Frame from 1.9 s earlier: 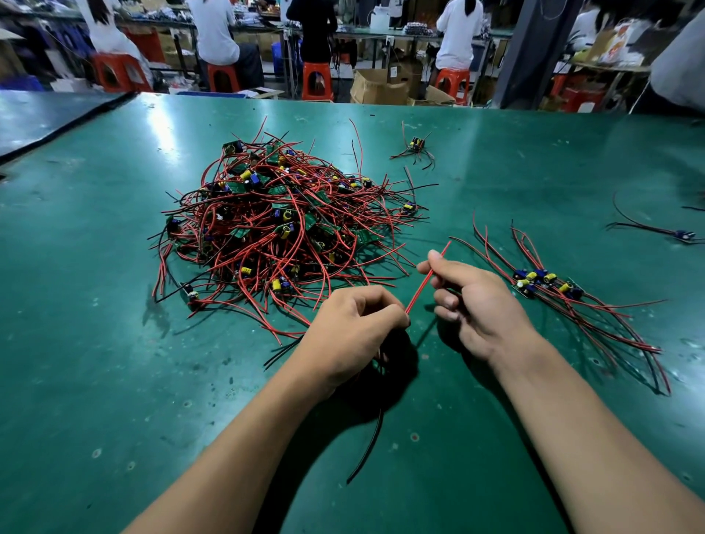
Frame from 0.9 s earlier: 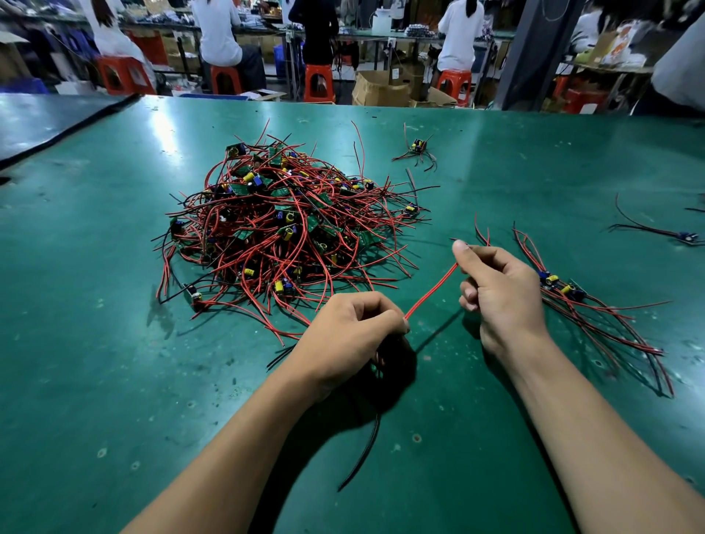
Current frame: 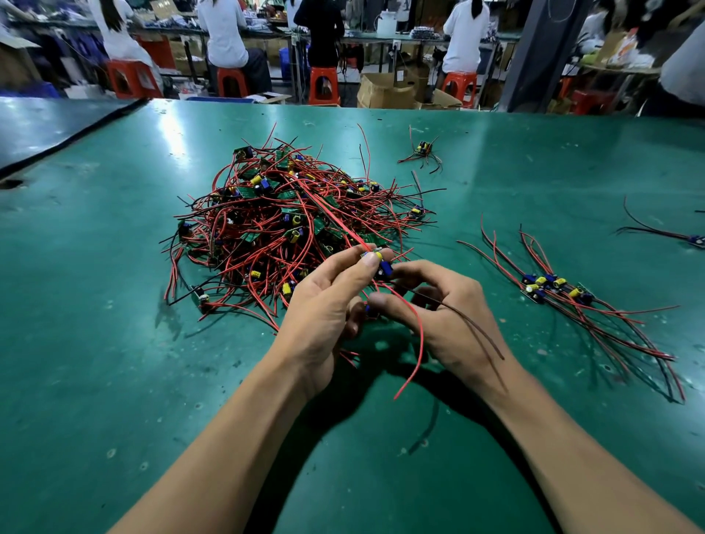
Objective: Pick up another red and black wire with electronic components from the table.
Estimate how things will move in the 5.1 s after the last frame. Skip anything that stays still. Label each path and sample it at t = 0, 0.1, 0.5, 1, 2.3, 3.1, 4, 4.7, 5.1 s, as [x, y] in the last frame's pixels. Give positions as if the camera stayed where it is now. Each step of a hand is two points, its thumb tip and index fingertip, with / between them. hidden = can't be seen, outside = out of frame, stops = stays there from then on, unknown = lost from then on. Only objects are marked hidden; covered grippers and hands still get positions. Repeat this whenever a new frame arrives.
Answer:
red and black wire with small circuit board: [380, 265] [385, 264] [386, 259] [421, 265] [403, 329] [398, 341] [397, 350] [392, 337] [395, 345]
left hand: [375, 258]/[378, 251] [376, 260]/[381, 255] [381, 261]/[373, 246] [392, 284]/[398, 285] [407, 310]/[420, 319] [413, 320]/[421, 334] [418, 333]/[423, 350] [408, 317]/[415, 327] [413, 324]/[421, 337]
right hand: [372, 296]/[381, 277] [383, 276]/[387, 273] [400, 265]/[379, 266] [428, 256]/[419, 268] [392, 290]/[399, 299] [451, 245]/[452, 270] [464, 248]/[479, 274] [407, 283]/[398, 291] [455, 247]/[441, 265]

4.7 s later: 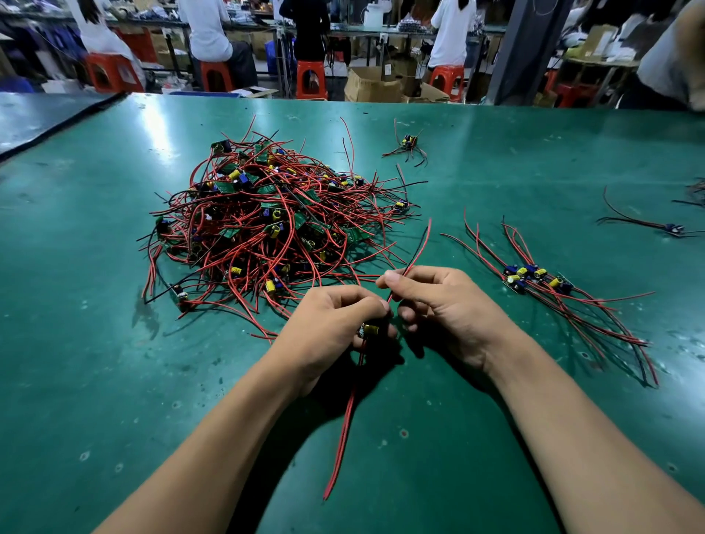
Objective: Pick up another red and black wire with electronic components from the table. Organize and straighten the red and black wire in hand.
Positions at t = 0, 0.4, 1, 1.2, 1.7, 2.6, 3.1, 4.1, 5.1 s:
red and black wire with small circuit board: [371, 329] [375, 337] [380, 310] [380, 309] [413, 251] [470, 270] [507, 283] stops
red and black wire with small circuit board: hidden hidden hidden hidden hidden [356, 307] [375, 284] [420, 251] [403, 267]
left hand: [388, 309]/[395, 318] [393, 316]/[401, 329] [341, 253]/[382, 280] [333, 249]/[377, 270] [375, 269]/[381, 257] [364, 309]/[365, 292] [375, 295]/[377, 260] [349, 265]/[352, 268] [376, 295]/[385, 276]
right hand: [387, 275]/[380, 284] [436, 238]/[422, 256] [439, 225]/[416, 249] [413, 235]/[406, 260] [408, 255]/[421, 249] [391, 287]/[394, 274] [411, 274]/[411, 269] [428, 244]/[409, 230] [411, 247]/[415, 257]

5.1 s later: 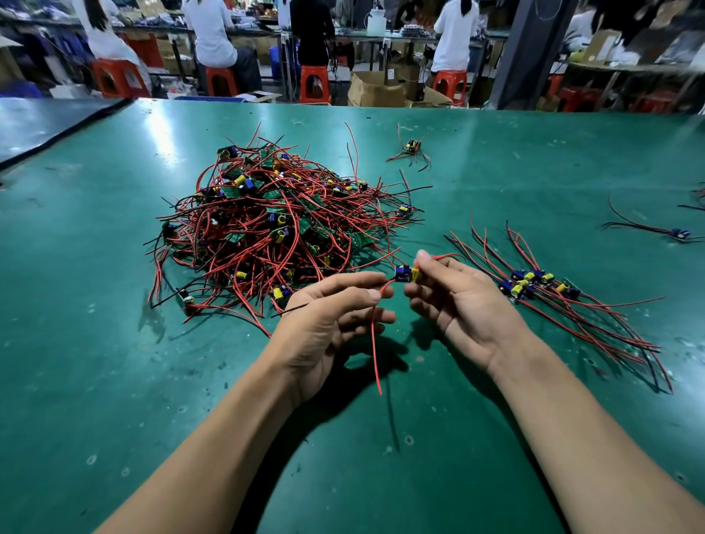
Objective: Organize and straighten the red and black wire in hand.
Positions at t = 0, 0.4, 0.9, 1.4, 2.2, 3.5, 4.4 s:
red and black wire with small circuit board: [408, 273] [442, 262] [398, 316] [385, 326] [374, 326] [373, 331] [373, 320]
left hand: [381, 302]/[390, 283] [394, 331]/[417, 294] [393, 308]/[391, 295] [392, 309]/[397, 312] [384, 308]/[387, 317] [383, 313]/[387, 320] [376, 295]/[385, 311]
right hand: [415, 253]/[420, 263] [432, 246]/[422, 253] [383, 282]/[386, 284] [381, 275]/[394, 287] [397, 275]/[393, 286] [453, 240]/[448, 256] [446, 230]/[425, 253]

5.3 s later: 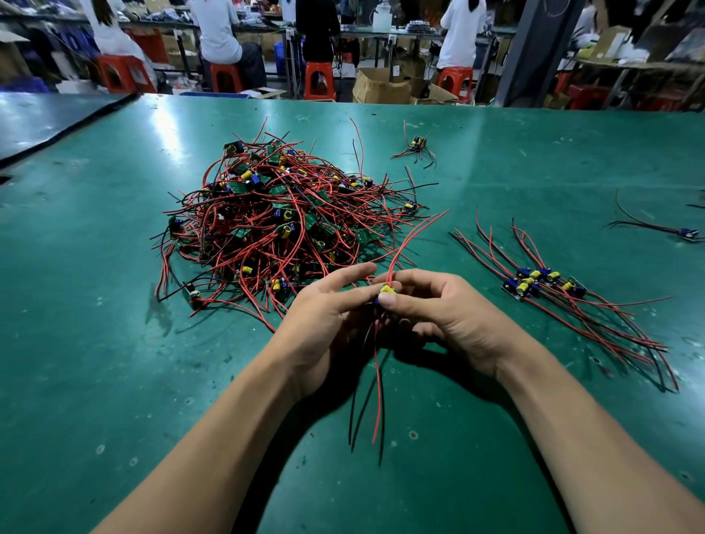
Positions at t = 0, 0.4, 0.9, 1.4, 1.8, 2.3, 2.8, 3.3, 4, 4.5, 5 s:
red and black wire with small circuit board: [386, 295] [384, 273] [375, 259] [363, 281] [396, 323] [382, 307] [390, 315] [391, 315] [388, 321] [380, 302] [380, 291]
left hand: [375, 288]/[380, 266] [371, 273]/[374, 262] [372, 260]/[380, 257] [368, 270]/[392, 271] [404, 304]/[418, 312] [385, 291]/[400, 296] [395, 297]/[413, 311] [396, 295]/[413, 309] [393, 300]/[410, 316] [381, 275]/[398, 294] [374, 263]/[379, 281]
right hand: [380, 298]/[372, 284] [390, 274]/[384, 271] [375, 273]/[366, 268] [394, 267]/[376, 269] [384, 279]/[374, 288] [389, 280]/[383, 278] [421, 250]/[423, 258] [448, 240]/[440, 252] [455, 235]/[445, 257] [386, 278]/[378, 293] [368, 300]/[379, 285]

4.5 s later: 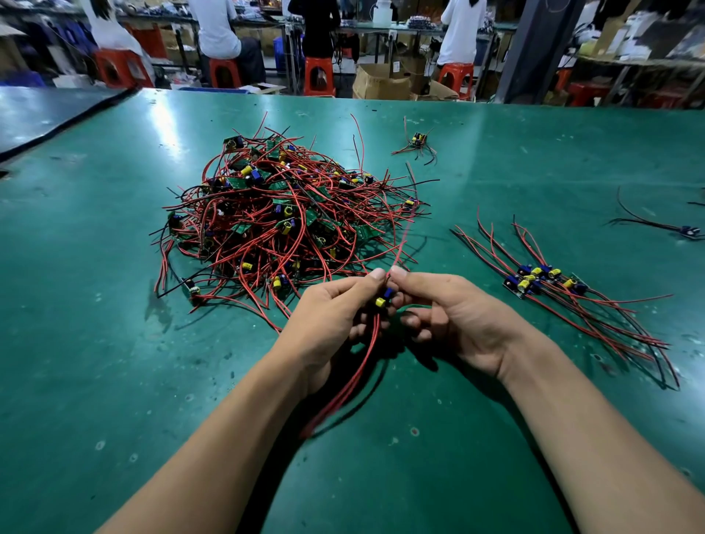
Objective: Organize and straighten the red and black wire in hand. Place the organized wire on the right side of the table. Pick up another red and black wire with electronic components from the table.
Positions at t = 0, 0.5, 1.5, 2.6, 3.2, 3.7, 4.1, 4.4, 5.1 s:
red and black wire with small circuit board: [382, 299] [382, 289] hidden [497, 275] stops
red and black wire with small circuit board: [281, 283] [281, 283] [281, 283] [330, 295] [367, 299] [393, 297] [400, 308] [393, 322] [386, 324]
left hand: [383, 272]/[399, 291] [376, 260]/[381, 278] [371, 274]/[379, 280] [341, 292]/[338, 273] [378, 283]/[369, 272] [404, 314]/[392, 289] [403, 307]/[400, 297] [395, 312]/[407, 295] [399, 300]/[403, 312]
right hand: [388, 275]/[379, 290] [369, 297]/[380, 282] [441, 280]/[446, 273] [402, 287]/[400, 284] [380, 284]/[369, 279] [396, 264]/[395, 287] [395, 264]/[395, 287] [392, 272]/[396, 286] [397, 273]/[395, 288]

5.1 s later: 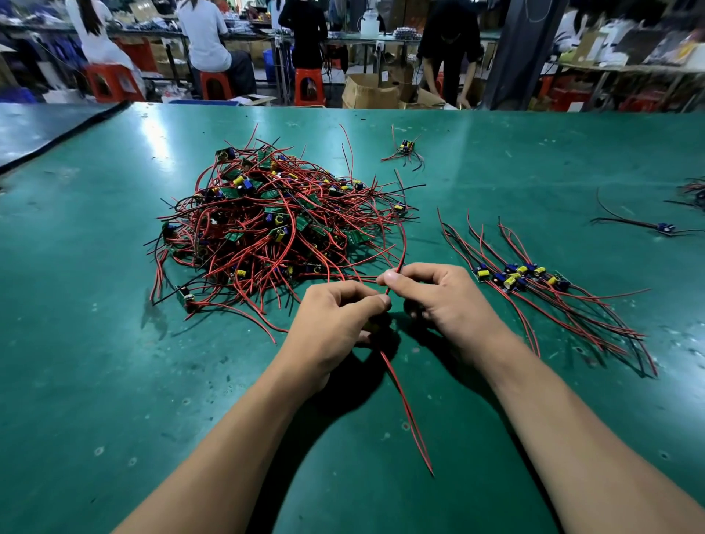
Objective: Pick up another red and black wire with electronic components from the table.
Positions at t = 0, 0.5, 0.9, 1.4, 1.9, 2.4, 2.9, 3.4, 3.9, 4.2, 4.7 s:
red and black wire with small circuit board: [374, 322] [375, 326] [374, 325] [363, 323] [353, 316] [357, 314] [356, 310] [365, 316] [365, 309] [368, 293] [357, 273]
left hand: [388, 299]/[391, 310] [392, 305]/[393, 314] [388, 307]/[389, 315] [375, 306]/[378, 312] [371, 298]/[373, 303] [369, 296]/[373, 300] [368, 291]/[374, 295] [381, 300]/[388, 307] [378, 288]/[385, 301] [372, 282]/[371, 283] [353, 254]/[365, 266]
right hand: [385, 273]/[384, 289] [415, 253]/[418, 254] [429, 246]/[431, 248] [427, 250]/[439, 256] [440, 239]/[445, 261] [443, 234]/[436, 253] [377, 284]/[367, 283] [405, 256]/[407, 260] [436, 244]/[440, 250] [439, 241]/[444, 249] [372, 280]/[361, 261]

